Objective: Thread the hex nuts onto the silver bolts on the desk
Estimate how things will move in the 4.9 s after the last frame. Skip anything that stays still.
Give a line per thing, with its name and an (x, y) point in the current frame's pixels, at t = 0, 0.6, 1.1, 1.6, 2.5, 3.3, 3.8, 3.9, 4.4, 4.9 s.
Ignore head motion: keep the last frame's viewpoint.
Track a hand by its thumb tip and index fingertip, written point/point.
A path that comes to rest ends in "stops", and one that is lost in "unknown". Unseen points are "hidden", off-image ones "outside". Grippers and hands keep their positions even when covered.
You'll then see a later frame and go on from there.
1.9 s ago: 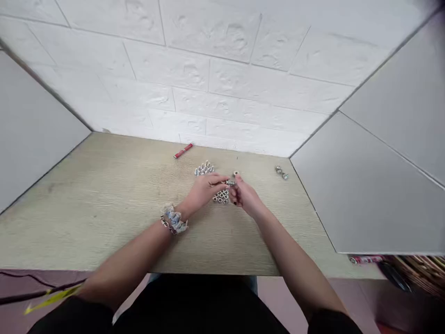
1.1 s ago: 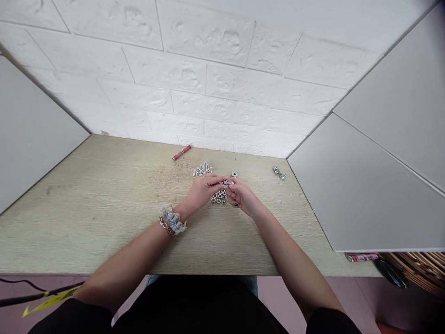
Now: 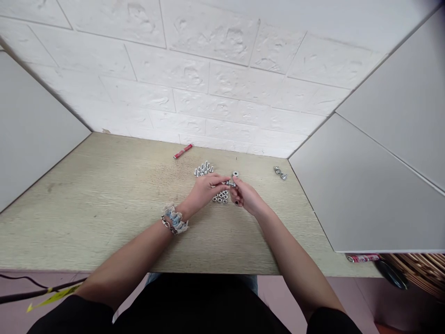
right hand: (233, 175)/(236, 194) (237, 172)/(234, 191) (232, 177)/(230, 185) (229, 184)/(231, 178) (233, 177)/(230, 184) (231, 184)/(231, 178) (234, 187)/(235, 178) (237, 187)/(238, 175) (236, 174)/(237, 191) (232, 180)/(230, 179)

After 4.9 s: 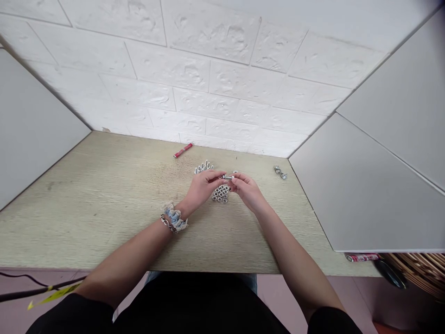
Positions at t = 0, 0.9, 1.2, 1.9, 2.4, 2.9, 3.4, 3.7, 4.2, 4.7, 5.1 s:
silver hex nut: (232, 179) (235, 182) (235, 182) (234, 188) (232, 189) stops
left hand: (226, 180)/(228, 175) (229, 184)/(231, 178) (229, 183)/(231, 177) (225, 179)/(226, 172) (226, 180)/(226, 173) (226, 179)/(226, 173) (226, 179)/(226, 172) (226, 178)/(225, 172) (226, 179)/(226, 173) (228, 183)/(229, 178) (229, 185)/(233, 186)
right hand: (232, 179)/(230, 178) (237, 172)/(238, 193) (234, 175)/(232, 186) (235, 191)/(233, 190) (234, 191)/(230, 190) (232, 190)/(230, 190) (232, 191)/(229, 189) (232, 191)/(229, 189) (235, 184)/(230, 182) (231, 178)/(229, 187) (229, 178)/(228, 188)

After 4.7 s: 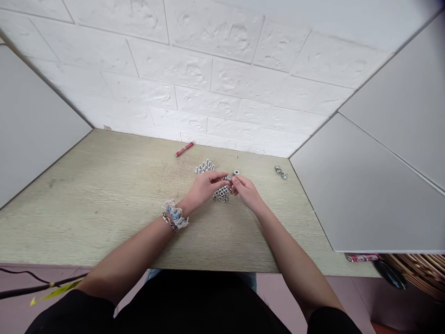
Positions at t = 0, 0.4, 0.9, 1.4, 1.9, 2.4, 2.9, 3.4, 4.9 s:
silver bolt: (227, 179) (227, 181) (226, 182) (222, 174) (219, 169) (211, 163) (212, 164) (215, 168) (214, 169)
thin silver washer: hidden hidden (228, 181) (227, 182) (235, 173) stops
left hand: (229, 182)/(230, 177) (230, 185)/(234, 185) (229, 185)/(233, 180) (223, 172)/(224, 175) (219, 168)/(221, 172) (210, 161)/(211, 166) (212, 162)/(213, 168) (216, 166)/(217, 171) (241, 208)/(242, 222)
right hand: (232, 177)/(230, 187) (230, 177)/(229, 187) (229, 182)/(227, 181) (226, 186)/(226, 179) (237, 175)/(236, 171) (236, 173)/(236, 171) (235, 173)/(235, 171) (236, 170)/(239, 163) (218, 170)/(219, 171)

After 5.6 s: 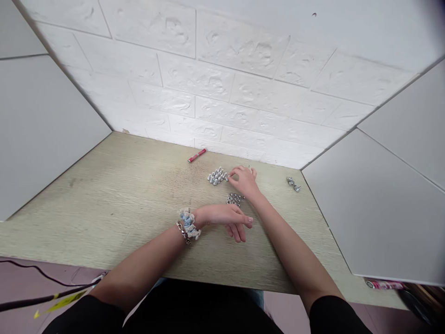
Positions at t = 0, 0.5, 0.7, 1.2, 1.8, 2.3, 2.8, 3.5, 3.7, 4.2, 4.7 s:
silver bolt: (296, 187) (296, 187) (296, 187) (296, 187) (298, 188) (298, 186) (295, 183) (243, 186) (243, 190) stops
left hand: (256, 220)/(255, 231) (256, 221)/(254, 231) (257, 221)/(251, 235) (257, 222)/(247, 235) (255, 218)/(251, 228) (256, 211)/(254, 228) (255, 202)/(257, 193) (245, 192)/(245, 180) (245, 194)/(249, 184) (244, 196)/(247, 187) (243, 197)/(245, 182)
right hand: (229, 177)/(230, 178) (229, 176)/(230, 178) (228, 176)/(230, 178) (228, 176)/(230, 176) (301, 187)/(299, 185) (301, 185)/(301, 187) (292, 179)/(291, 183) (249, 183)/(246, 186) (247, 186)/(242, 193) stops

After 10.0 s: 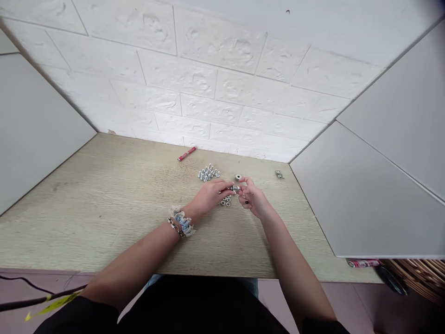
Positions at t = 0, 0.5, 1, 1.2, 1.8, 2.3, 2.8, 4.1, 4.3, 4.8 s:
silver bolt: (234, 188) (234, 187) (234, 188) (235, 188) (232, 185) (230, 179) (231, 181) stops
left hand: (233, 193)/(236, 187) (233, 192)/(235, 186) (233, 193)/(236, 186) (234, 193)/(236, 187) (231, 189)/(233, 182) (229, 183)/(228, 176) stops
right hand: (241, 191)/(241, 183) (243, 191)/(244, 180) (236, 184)/(239, 194) (240, 186)/(240, 187) (237, 179)/(235, 191) (240, 193)/(240, 192) (241, 201)/(238, 200) (240, 197)/(236, 201) (236, 200)/(237, 202) (234, 198)/(238, 202)

